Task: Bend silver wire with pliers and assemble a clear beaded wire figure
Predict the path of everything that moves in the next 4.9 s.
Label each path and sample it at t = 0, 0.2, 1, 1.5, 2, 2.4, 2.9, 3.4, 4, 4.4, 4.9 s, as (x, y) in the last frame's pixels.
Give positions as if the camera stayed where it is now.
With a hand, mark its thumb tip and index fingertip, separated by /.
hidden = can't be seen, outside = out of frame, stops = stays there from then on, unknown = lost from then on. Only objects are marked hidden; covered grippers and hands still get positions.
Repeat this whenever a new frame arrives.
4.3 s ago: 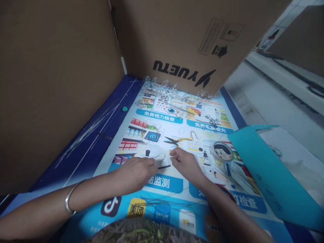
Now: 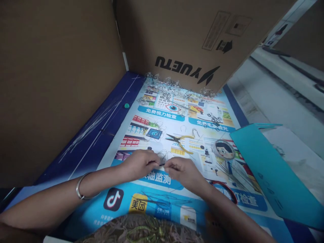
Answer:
yellow-handled pliers: (177, 140) (177, 140) (177, 140) (177, 140) (177, 140) (177, 140) (180, 141) (182, 138) (189, 134) (186, 133) (184, 135)
short silver wire piece: (163, 164) (163, 158) (165, 157) (165, 158) (169, 156) (166, 115) (166, 123) (169, 125) (166, 120) (167, 122) (168, 129)
left hand: (156, 163)/(158, 167) (160, 159)/(160, 161) (165, 157)/(163, 164) (164, 159)/(166, 166) (166, 145)/(168, 154) (167, 109)/(165, 115) (168, 116)/(166, 122) (171, 119)/(169, 124) (169, 115)/(167, 122) (167, 113)/(165, 121) (170, 120)/(168, 127)
right hand: (167, 169)/(166, 172) (165, 163)/(166, 163) (165, 159)/(167, 161) (166, 160)/(167, 163) (173, 159)/(170, 158) (184, 150)/(181, 136) (185, 148)/(182, 143) (182, 144)/(183, 140) (188, 139)/(189, 130) (185, 135)/(186, 128) (185, 139)/(184, 131)

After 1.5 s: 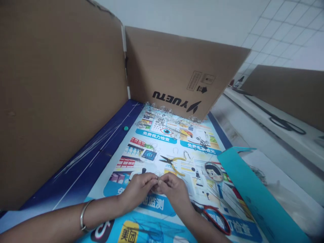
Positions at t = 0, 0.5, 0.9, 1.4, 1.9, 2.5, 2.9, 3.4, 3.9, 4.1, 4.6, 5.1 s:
yellow-handled pliers: (170, 161) (170, 161) (170, 161) (173, 163) (174, 160) (179, 155) (176, 154) (175, 156) stops
short silver wire piece: (158, 178) (162, 176) (160, 138) (160, 145) (162, 147) (160, 142) (160, 144) (162, 151) stops
left hand: (157, 179)/(159, 188) (159, 165)/(161, 174) (161, 133)/(159, 138) (162, 139)/(160, 144) (164, 142)/(162, 146) (162, 139)/(160, 144) (160, 137)/(159, 143) (163, 142)/(162, 148) (164, 143)/(162, 148) stops
right hand: (159, 181)/(160, 184) (165, 179)/(163, 178) (177, 172)/(173, 158) (177, 170)/(175, 165) (175, 165)/(175, 162) (178, 160)/(179, 152) (176, 156)/(176, 149) (177, 160)/(175, 153) stops

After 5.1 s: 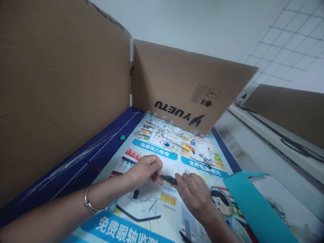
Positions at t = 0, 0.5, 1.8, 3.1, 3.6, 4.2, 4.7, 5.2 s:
left hand: (165, 163)/(161, 170) (164, 163)/(162, 169) (165, 164)/(162, 170) (163, 164)/(160, 169) (163, 168)/(161, 172) stops

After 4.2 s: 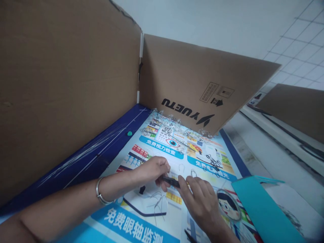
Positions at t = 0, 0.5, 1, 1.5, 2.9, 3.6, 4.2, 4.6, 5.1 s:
yellow-handled pliers: (177, 183) (177, 183) (177, 184) (176, 186) (174, 190) (180, 179) (178, 178) stops
short silver wire piece: (165, 175) (164, 175) (165, 175) (166, 175) (163, 179) (167, 165) stops
left hand: (171, 167)/(169, 172) (172, 168)/(169, 172) (173, 167)/(168, 172) (170, 167)/(168, 173) (173, 175)/(168, 185) (168, 163)/(165, 166) (169, 164)/(166, 165) (170, 164)/(166, 165) (167, 161)/(166, 162)
right hand: (183, 187)/(179, 178) (182, 187)/(178, 178) (180, 187)/(178, 178) (177, 190)/(176, 187) (175, 192)/(176, 191) (178, 180)/(176, 181) (177, 179)/(180, 189) (176, 179)/(181, 189) (176, 179)/(174, 184)

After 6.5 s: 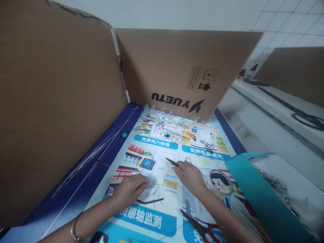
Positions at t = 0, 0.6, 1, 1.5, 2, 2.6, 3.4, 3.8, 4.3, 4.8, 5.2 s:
yellow-handled pliers: (177, 165) (177, 165) (175, 164) (176, 165) (176, 165) (176, 168) (174, 168) (171, 172) stops
short silver wire piece: hidden hidden hidden hidden (152, 183) (147, 180) (168, 174) (167, 178) stops
left hand: (146, 184)/(149, 186) (145, 182)/(148, 184) (148, 187)/(148, 188) (146, 186)/(146, 189) (145, 184)/(152, 184) (143, 180)/(146, 182) (165, 174)/(165, 178) (165, 177)/(166, 180) (166, 175)/(162, 178) stops
right hand: (175, 167)/(177, 165) (175, 167)/(176, 164) (175, 168)/(177, 165) (175, 168)/(177, 165) (175, 168)/(177, 165) (174, 170)/(174, 168) (170, 171)/(171, 173) (167, 176)/(170, 179) (168, 176)/(171, 180) (167, 178)/(169, 181) (167, 178)/(170, 182)

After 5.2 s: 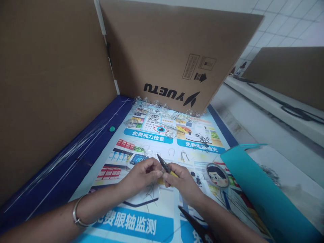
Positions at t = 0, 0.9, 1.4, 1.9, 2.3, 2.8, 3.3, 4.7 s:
short silver wire piece: (163, 173) (147, 158) (149, 163) (152, 163) (153, 161) (155, 161) (153, 160) (152, 167)
left hand: (162, 172)/(159, 174) (151, 151)/(147, 157) (153, 153)/(148, 159) (153, 153)/(147, 159) (151, 155)/(149, 160) (151, 156)/(150, 160) (150, 156)/(152, 159) (153, 161)/(151, 164)
right hand: (163, 174)/(166, 179) (169, 170)/(168, 161) (169, 173)/(167, 164) (169, 172)/(166, 164) (168, 172)/(166, 168) (169, 174)/(166, 169) (168, 173)/(166, 166) (170, 175)/(164, 168)

